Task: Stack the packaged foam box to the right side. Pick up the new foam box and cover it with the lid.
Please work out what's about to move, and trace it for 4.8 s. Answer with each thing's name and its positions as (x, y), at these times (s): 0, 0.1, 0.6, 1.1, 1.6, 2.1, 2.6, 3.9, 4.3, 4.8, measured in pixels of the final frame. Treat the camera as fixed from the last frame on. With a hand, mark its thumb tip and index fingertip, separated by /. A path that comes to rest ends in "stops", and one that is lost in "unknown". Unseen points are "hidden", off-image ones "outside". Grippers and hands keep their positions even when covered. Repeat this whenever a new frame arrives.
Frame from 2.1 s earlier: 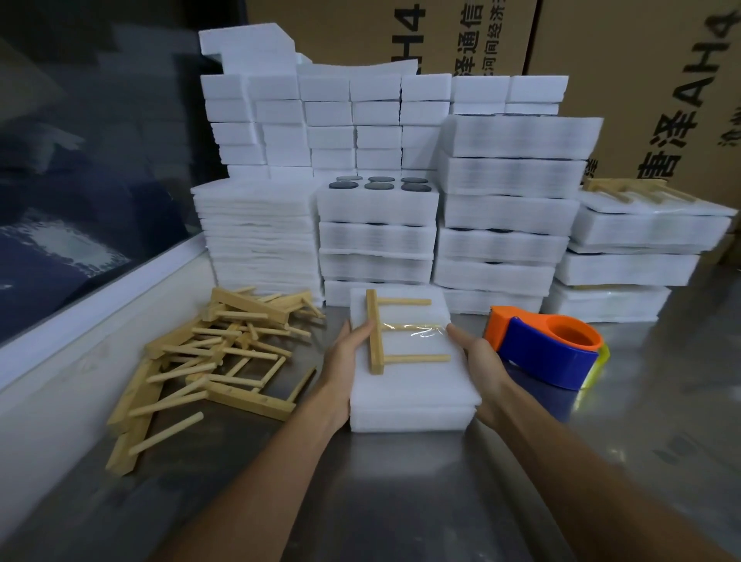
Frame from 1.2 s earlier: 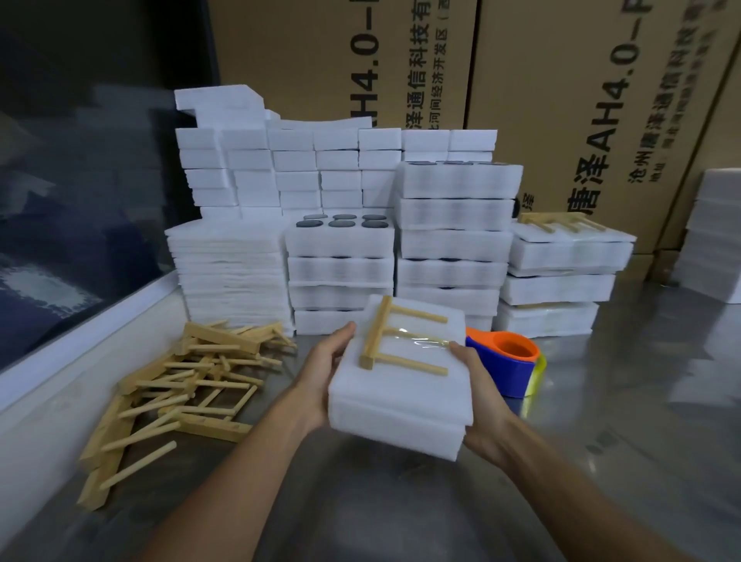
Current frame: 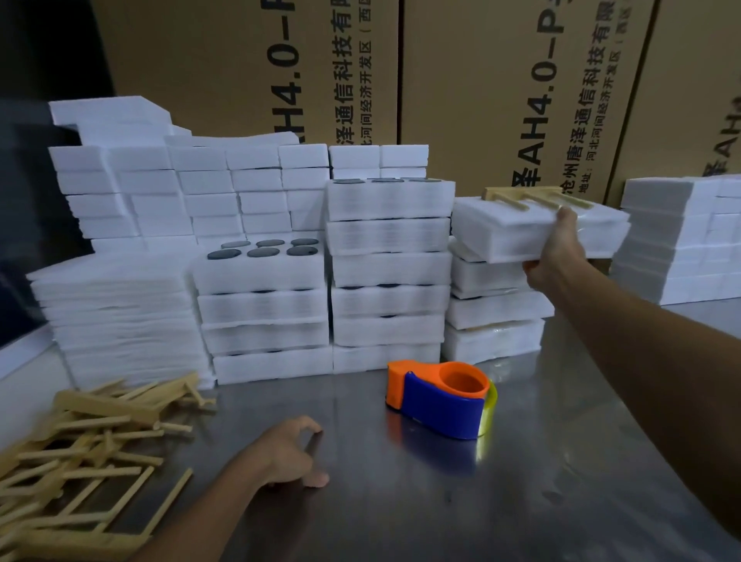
taped foam package with wooden rack: (537, 226) (532, 226) (517, 220) stops
foam tray with six glass cups: (390, 198) (390, 198) (390, 198) (390, 198) (390, 198) (390, 198) (391, 198) (297, 272) (284, 371) (291, 446)
left hand: (325, 482)/(323, 434) (324, 479)/(322, 433) (327, 475)/(326, 422) (326, 476)/(325, 423) (321, 481)/(319, 427) (332, 371)/(325, 358) (363, 219)/(327, 177) (229, 298)/(209, 297) (217, 417)/(202, 404) (204, 412)/(194, 412)
right hand: (557, 202)/(543, 232) (548, 196)/(539, 228) (519, 192)/(519, 220) (523, 204)/(534, 229) (483, 273)/(485, 282) (421, 242)/(434, 235) (427, 187)/(455, 181) (380, 253)/(395, 246) (360, 352)/(365, 341) (365, 418)/(362, 457)

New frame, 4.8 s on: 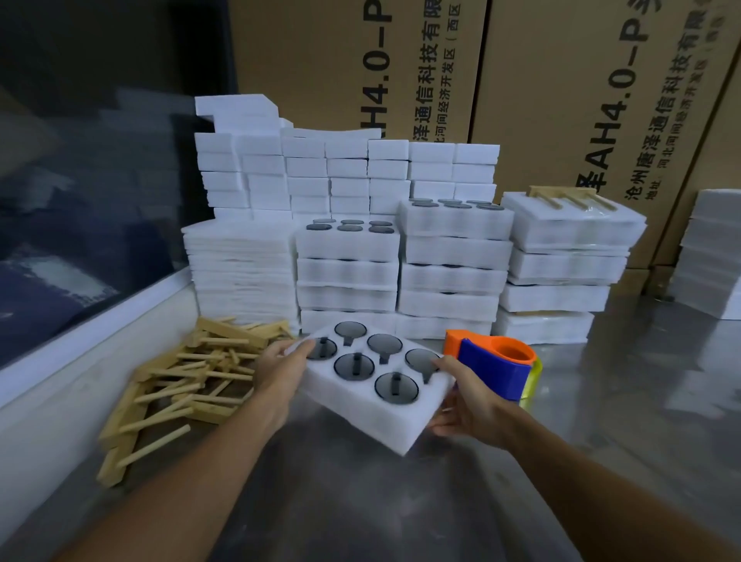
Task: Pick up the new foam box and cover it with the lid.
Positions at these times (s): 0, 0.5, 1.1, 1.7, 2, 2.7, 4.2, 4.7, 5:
foam tray with six glass cups: (370, 377) (362, 382) (370, 396) (372, 397) (373, 422) stops
thin white foam lid: (240, 228) (240, 228) (240, 228) (240, 228) (240, 228) (238, 228) (280, 233) (370, 330) (375, 351)
left hand: (311, 340)/(301, 341) (346, 377)/(339, 374) (343, 381)/(337, 391) (330, 374)/(321, 390) (293, 312)/(299, 312) (266, 248)/(266, 233) (269, 260)/(272, 255) (313, 374)/(335, 370) (309, 394)/(335, 386)
right hand: (431, 362)/(424, 394) (395, 381)/(396, 388) (397, 383)/(410, 411) (403, 367)/(417, 390) (429, 364)/(424, 379) (421, 342)/(416, 358) (429, 361)/(422, 372) (416, 326)/(409, 334) (404, 356)/(418, 350)

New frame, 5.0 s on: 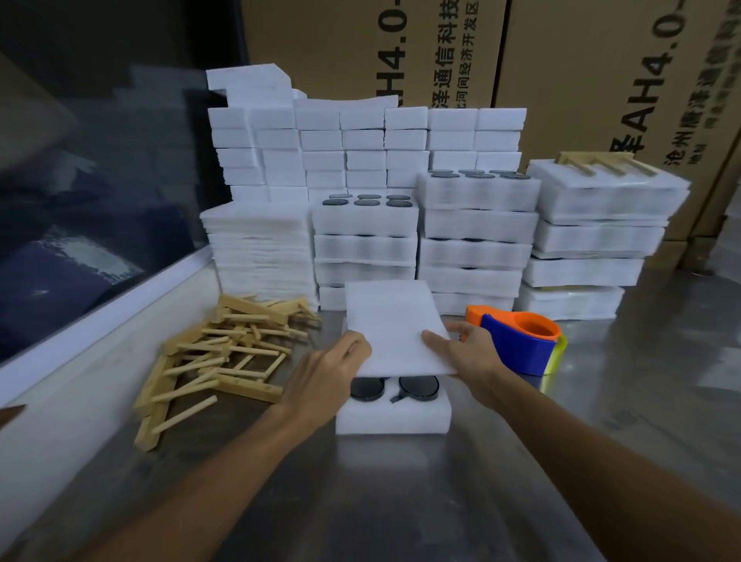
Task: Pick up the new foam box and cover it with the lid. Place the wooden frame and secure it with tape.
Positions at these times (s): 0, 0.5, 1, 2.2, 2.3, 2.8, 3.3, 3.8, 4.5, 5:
thin white foam lid: (394, 327) (387, 353) (386, 353) (382, 349) (382, 344) (381, 338) stops
wooden three-peg frame: (255, 380) (255, 380) (255, 380) (255, 380) (255, 380) (255, 380) (276, 359) (352, 283) (390, 328) (383, 333)
left hand: (329, 368)/(354, 361) (332, 351)/(341, 338) (351, 353)/(350, 330) (388, 345)/(351, 318) (389, 342)/(352, 315) (334, 323)/(331, 324) (309, 350)/(301, 359) (357, 274)/(358, 279) (402, 345)/(401, 348) (378, 329)/(370, 301)
right hand: (423, 332)/(437, 326) (414, 352)/(434, 357) (414, 350)/(412, 329) (390, 340)/(413, 318) (391, 339)/(413, 316) (391, 334)/(411, 313) (392, 334)/(412, 313) (391, 332)/(412, 313) (418, 311)/(406, 327) (405, 321)/(408, 318)

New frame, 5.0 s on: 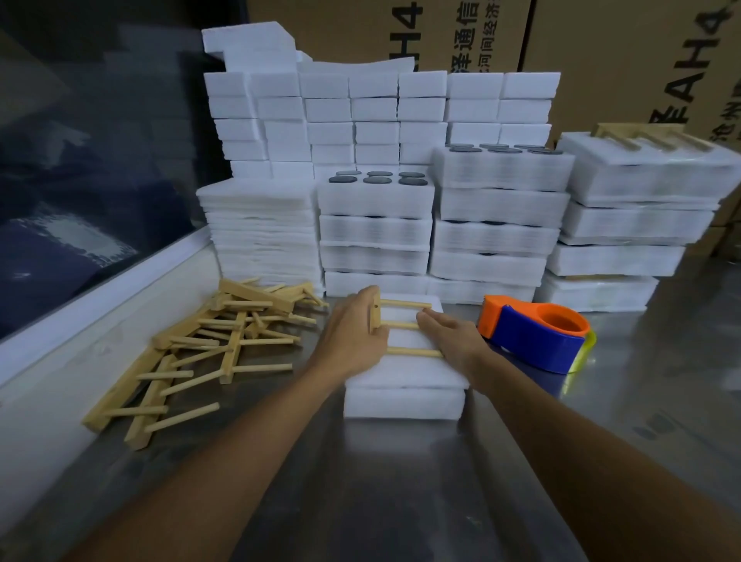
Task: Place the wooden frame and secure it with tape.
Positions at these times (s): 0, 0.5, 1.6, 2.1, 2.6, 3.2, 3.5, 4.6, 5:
orange and blue tape dispenser: (536, 334) (536, 334) (525, 330) (473, 289) (459, 280) (454, 294) (422, 286) (492, 278) (482, 280)
left hand: (388, 321)/(379, 289) (407, 336)/(380, 309) (376, 304)/(385, 305) (374, 286)/(380, 279) (396, 262)/(405, 265) (383, 246)/(395, 242) (392, 225)/(405, 221) (314, 256)/(316, 257) (317, 289)/(321, 288)
right hand: (417, 313)/(420, 309) (417, 311)/(422, 308) (513, 331)/(544, 337) (478, 254)/(506, 287) (445, 231)/(479, 275) (435, 227)/(431, 284) (451, 231)/(412, 265) (448, 262)/(481, 281) (433, 264)/(474, 266)

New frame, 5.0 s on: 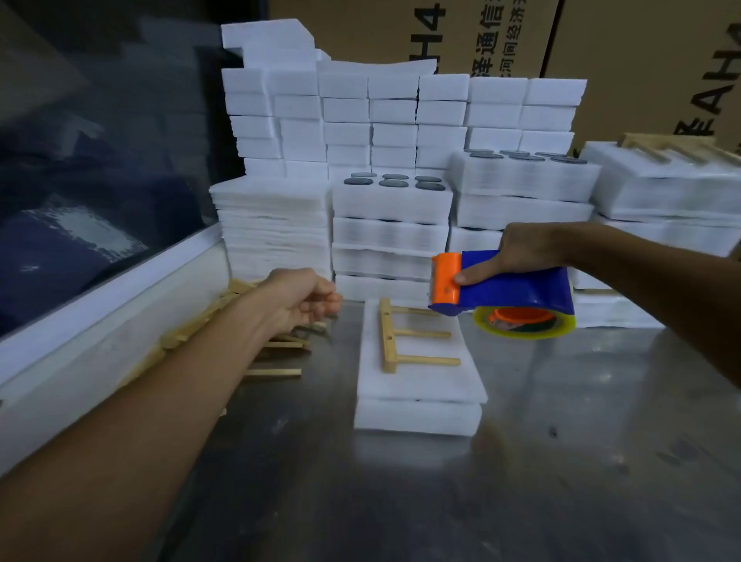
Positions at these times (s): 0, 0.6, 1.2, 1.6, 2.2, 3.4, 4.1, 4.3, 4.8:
orange and blue tape dispenser: (506, 293) (490, 316) (490, 323) (491, 322) (501, 324) (580, 343) (528, 350) (532, 358) (541, 377)
left hand: (330, 293)/(335, 293) (326, 326)/(332, 320) (352, 355)/(346, 352) (346, 353)/(346, 350) (447, 358)/(407, 303) (444, 361)/(414, 308) stops
right hand: (455, 274)/(494, 277) (433, 315)/(469, 296) (437, 317)/(475, 302) (434, 317)/(472, 300) (457, 309)/(487, 313) (532, 332)/(565, 336) (477, 341)/(497, 334) unknown

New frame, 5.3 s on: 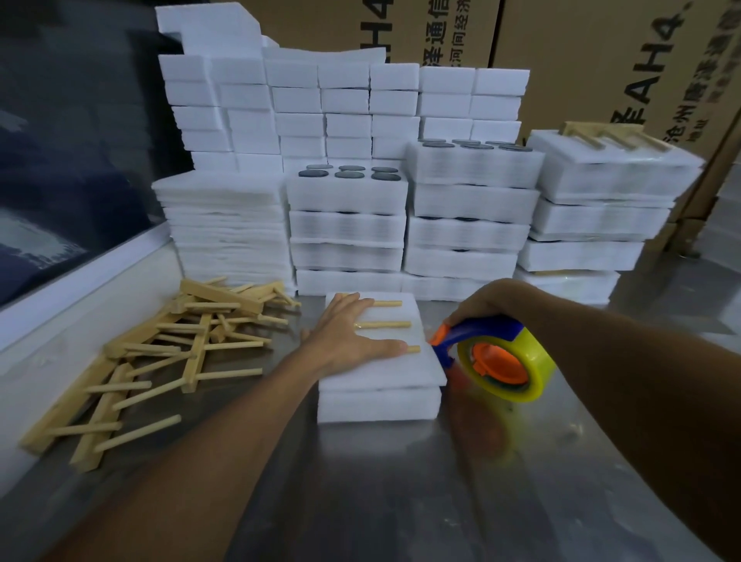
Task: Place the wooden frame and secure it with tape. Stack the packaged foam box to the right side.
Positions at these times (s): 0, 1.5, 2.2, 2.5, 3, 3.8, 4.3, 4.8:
orange and blue tape dispenser: (493, 355) (479, 331) (512, 305) (503, 307) (498, 327) (510, 333) stops
left hand: (408, 349)/(375, 300) (408, 348)/(375, 298) (408, 349)/(376, 300) (409, 349)/(377, 302) (409, 350)/(379, 301) (410, 348)/(376, 297) (387, 313)/(351, 283) (353, 322)/(333, 319)
right hand: (447, 325)/(469, 342) (428, 329)/(456, 329) (457, 293)/(484, 302) (492, 264)/(497, 296) (512, 298)/(489, 324) (439, 296)/(447, 284) (388, 314)/(404, 301) (395, 322)/(384, 332)

